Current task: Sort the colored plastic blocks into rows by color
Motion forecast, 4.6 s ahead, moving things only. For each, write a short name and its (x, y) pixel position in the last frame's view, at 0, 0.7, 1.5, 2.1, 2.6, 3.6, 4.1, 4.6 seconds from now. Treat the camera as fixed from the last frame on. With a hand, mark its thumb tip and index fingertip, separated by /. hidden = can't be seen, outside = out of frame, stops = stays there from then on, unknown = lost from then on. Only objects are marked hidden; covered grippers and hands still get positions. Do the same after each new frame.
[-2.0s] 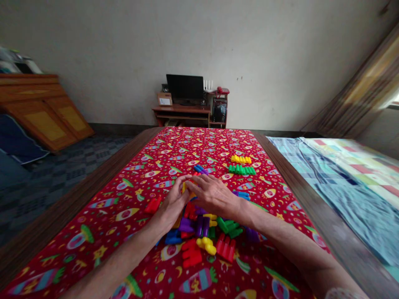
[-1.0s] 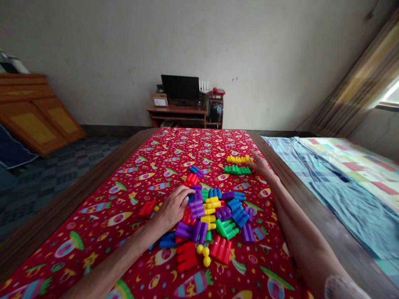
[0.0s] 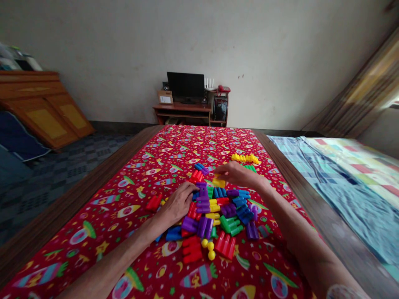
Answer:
yellow plastic block: (219, 182) (245, 153) (246, 148) (248, 156) (247, 156) hidden hidden hidden
yellow plastic block: (214, 205) (214, 205) (214, 205) (214, 205) (214, 205) (211, 207) (217, 186) (200, 190)
left hand: (191, 194)/(200, 192) (193, 193)/(200, 192) (191, 192)/(200, 193) (191, 193)/(199, 193) (191, 193)/(200, 193) (203, 206)/(210, 192) (193, 195)/(195, 190) (200, 196)/(202, 181)
right hand: (222, 177)/(217, 180) (256, 149)/(252, 151) (247, 145)/(244, 147) (251, 151)/(248, 152) (245, 158)/(241, 154) (212, 224)/(202, 208) (210, 190)/(210, 188) (200, 180)/(192, 175)

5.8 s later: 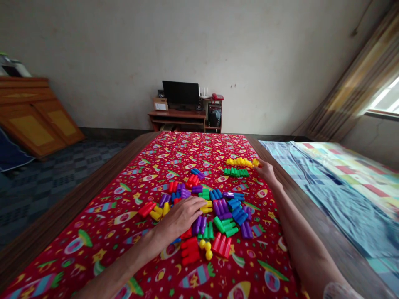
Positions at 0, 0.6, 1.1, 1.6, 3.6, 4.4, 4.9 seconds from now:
yellow plastic block: (206, 207) (204, 205) (197, 187) (193, 194) (247, 160) hidden hidden
red plastic block: (193, 180) (193, 180) (193, 180) (193, 180) (193, 180) (192, 182) (196, 188)
left hand: (200, 211)/(209, 205) (198, 212)/(201, 205) (197, 194)/(194, 183) (201, 198)/(191, 191) (185, 191)/(190, 192) (190, 187)/(194, 176) (196, 193)/(198, 179)
right hand: (255, 166)/(255, 160) (255, 168)/(254, 168) (206, 187)/(198, 178) (195, 207)/(187, 196) (249, 160)/(246, 159) (203, 192)/(197, 192) (203, 193)/(194, 183)

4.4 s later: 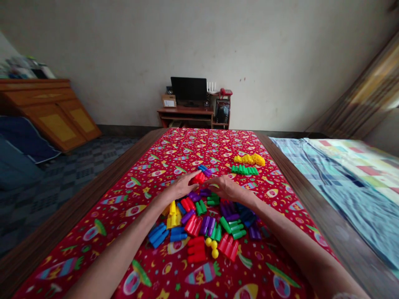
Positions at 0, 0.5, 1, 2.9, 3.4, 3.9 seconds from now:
red plastic block: (199, 179) (202, 185) hidden (215, 185) stops
green plastic block: (213, 199) (213, 199) (213, 199) (251, 172) (249, 170) (253, 171)
left hand: (197, 184)/(201, 172) (203, 189)/(205, 175) (199, 187)/(203, 182) (207, 199)/(208, 196) stops
right hand: (209, 188)/(204, 188) (210, 189)/(200, 179) unknown

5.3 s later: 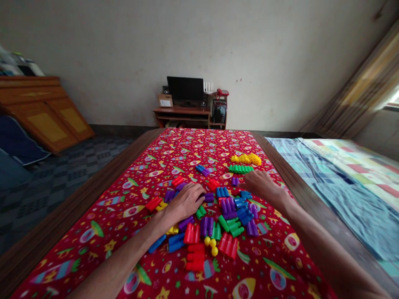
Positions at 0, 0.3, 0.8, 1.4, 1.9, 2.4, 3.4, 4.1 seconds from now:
red plastic block: (213, 184) (213, 184) (213, 184) (213, 184) (213, 184) (213, 184) hidden (249, 209)
blue plastic block: (246, 195) (246, 190) (233, 197) (236, 196) stops
yellow plastic block: (211, 245) (211, 245) (211, 245) (211, 245) (211, 245) (211, 245) hidden (199, 242)
left hand: (203, 197)/(205, 197) (203, 197)/(205, 197) (209, 196)/(215, 191) (217, 215)/(213, 220) (220, 225)/(225, 210) (191, 191)/(198, 193) (225, 247)/(231, 236) (206, 217)/(211, 215)
right hand: (238, 186)/(246, 186) (244, 194)/(244, 190) (236, 201)/(232, 200) (249, 206)/(245, 197) (225, 231)/(216, 213) (215, 206)/(210, 207) (223, 185)/(217, 179) (249, 213)/(244, 210)

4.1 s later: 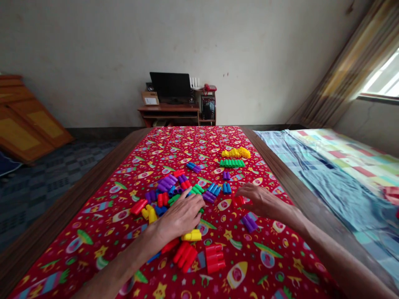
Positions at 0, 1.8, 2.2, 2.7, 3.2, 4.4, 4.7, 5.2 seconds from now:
red plastic block: (239, 200) hidden hidden (229, 203) stops
blue plastic block: (214, 189) (214, 189) (214, 189) (214, 189) (214, 189) (229, 189) stops
purple plastic block: (209, 197) hidden (205, 199) (245, 170) (240, 175) stops
red plastic block: (215, 258) (202, 220) (194, 197) (194, 191) (200, 189) (246, 201) (242, 202) (242, 202)
yellow plastic block: (192, 236) (191, 244) stops
left hand: (199, 212)/(204, 209) (200, 221)/(211, 212) (193, 201)/(200, 191) (198, 192)/(199, 189) (205, 193)/(201, 178) (224, 192)/(227, 184) (225, 192)/(227, 180) (200, 197)/(204, 190)
right hand: (240, 204)/(235, 201) (211, 204)/(203, 204) (210, 201)/(204, 197) (247, 174)/(243, 174) (230, 179)/(225, 175) (254, 210)/(246, 204) (250, 208)/(240, 206) (243, 194)/(239, 197)

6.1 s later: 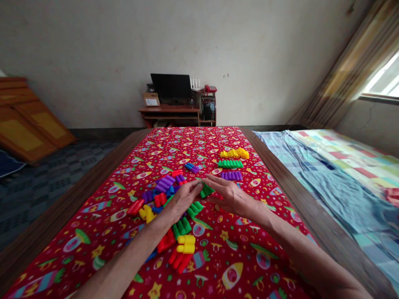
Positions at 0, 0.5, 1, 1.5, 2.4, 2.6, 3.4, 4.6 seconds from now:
green plastic block: (207, 190) (249, 161) (245, 165) (246, 165) hidden hidden hidden hidden
green plastic block: (195, 209) (196, 205) (195, 204) (193, 201) (244, 158) (245, 162) stops
blue plastic block: hidden hidden hidden (185, 202) (188, 190) (190, 191) (197, 188) (242, 181)
left hand: (206, 184)/(209, 183) (194, 209)/(200, 197) (194, 210)/(198, 198) (191, 192)/(189, 193) (192, 197)/(195, 182) (193, 198)/(197, 184) (200, 189)/(196, 189) (183, 189)/(188, 186)
right hand: (209, 199)/(200, 183) (250, 164)/(247, 157) (248, 166)/(244, 159) (206, 199)/(198, 192) (240, 158)/(243, 158) (241, 161)/(246, 162) (205, 195)/(198, 186) (246, 184)/(238, 183)

